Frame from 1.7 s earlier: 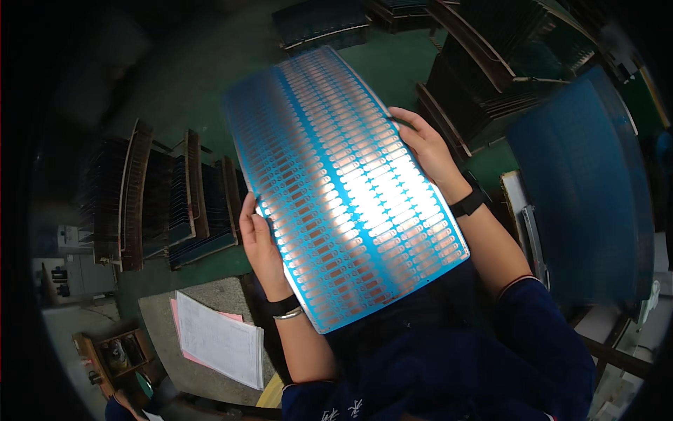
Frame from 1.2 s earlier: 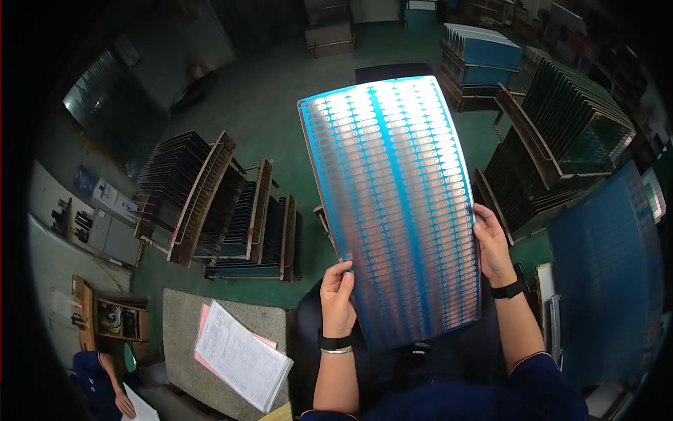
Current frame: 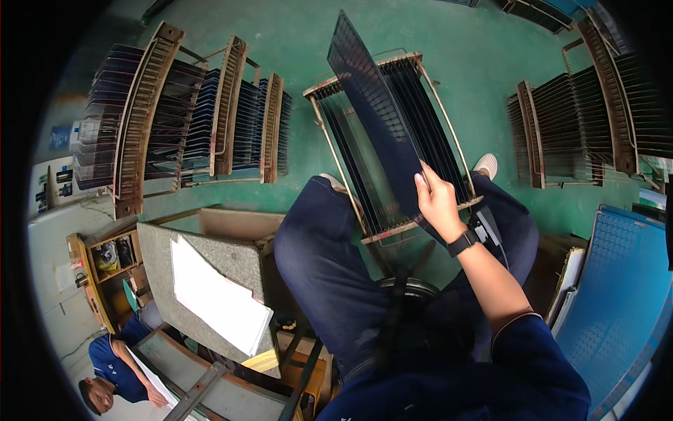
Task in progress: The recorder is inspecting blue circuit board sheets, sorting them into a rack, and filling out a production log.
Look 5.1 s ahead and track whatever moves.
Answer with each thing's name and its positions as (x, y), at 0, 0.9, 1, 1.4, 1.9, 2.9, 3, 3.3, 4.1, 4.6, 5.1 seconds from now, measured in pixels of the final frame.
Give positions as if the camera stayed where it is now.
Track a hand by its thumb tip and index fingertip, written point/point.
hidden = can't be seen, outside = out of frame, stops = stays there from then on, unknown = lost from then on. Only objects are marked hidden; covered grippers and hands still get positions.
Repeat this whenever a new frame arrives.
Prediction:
blue circuit board sheet: hidden hidden hidden hidden (340, 144) (415, 143) (415, 108) (448, 237) (418, 148) (389, 111) (382, 132)
left hand: (338, 417)/(343, 418) (345, 184)/(349, 183) (357, 182)/(358, 177) (382, 184)/(373, 176) (341, 188)/(339, 187) (282, 209)/(294, 194) (288, 213)/(294, 196) (323, 217)/(310, 186) (308, 204)/(306, 179) (333, 187)/(335, 179) (368, 185)/(363, 177)
right hand: (418, 177)/(417, 161) (395, 186)/(391, 162) (392, 180)/(394, 155) (402, 164)/(399, 135) (426, 162)/(426, 141) (552, 180)/(544, 145) (552, 183)/(547, 152) (535, 179)/(537, 177) (546, 194)/(535, 160) (434, 187)/(436, 168) (418, 185)/(418, 167)

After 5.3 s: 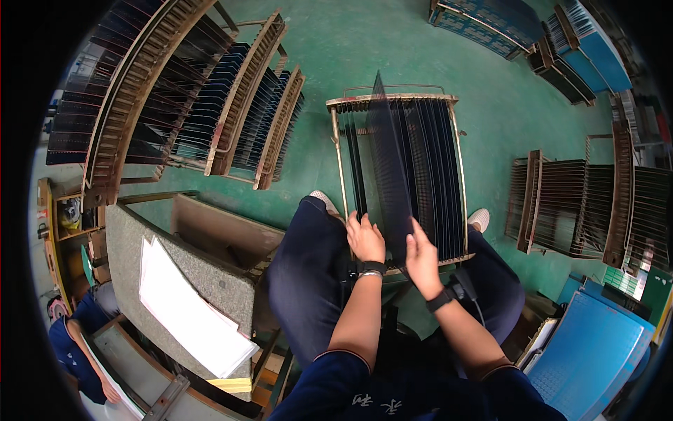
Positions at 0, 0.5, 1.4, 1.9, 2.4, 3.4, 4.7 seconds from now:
blue circuit board sheet: (357, 171) (357, 171) (369, 191) (406, 204) (419, 156) (454, 163) (393, 177)
left hand: (374, 225)/(366, 215) (372, 222)/(365, 217) (361, 252)/(352, 265) (353, 295)/(356, 306) (349, 316)/(356, 278) (373, 289)/(377, 267) (370, 230)/(362, 220)
right hand: (410, 235)/(413, 216) (421, 248)/(424, 228) (454, 254)/(451, 238) (534, 258)/(519, 229) (558, 307)/(561, 273) (571, 328)/(567, 282) (412, 242)/(415, 221)

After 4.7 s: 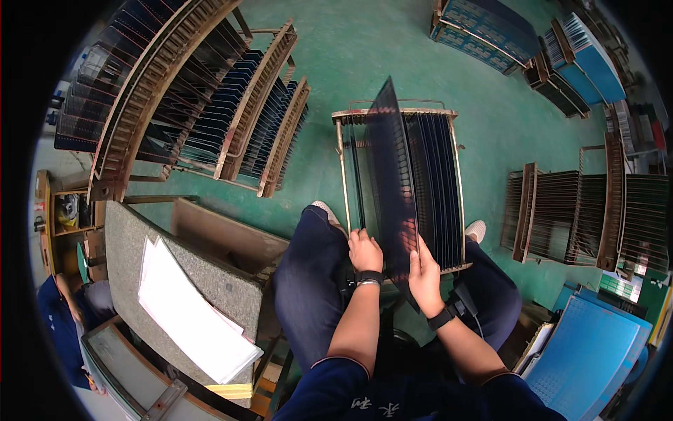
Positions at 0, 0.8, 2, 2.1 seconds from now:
blue circuit board sheet: (356, 181) (356, 181) (426, 234) (453, 257)
left hand: (371, 240)/(364, 230) (371, 231)/(364, 230) (357, 284)/(353, 297) (373, 298)/(370, 310)
right hand: (414, 251)/(417, 230) (409, 256)/(411, 238) (513, 265)/(492, 243) (523, 288)/(514, 261)

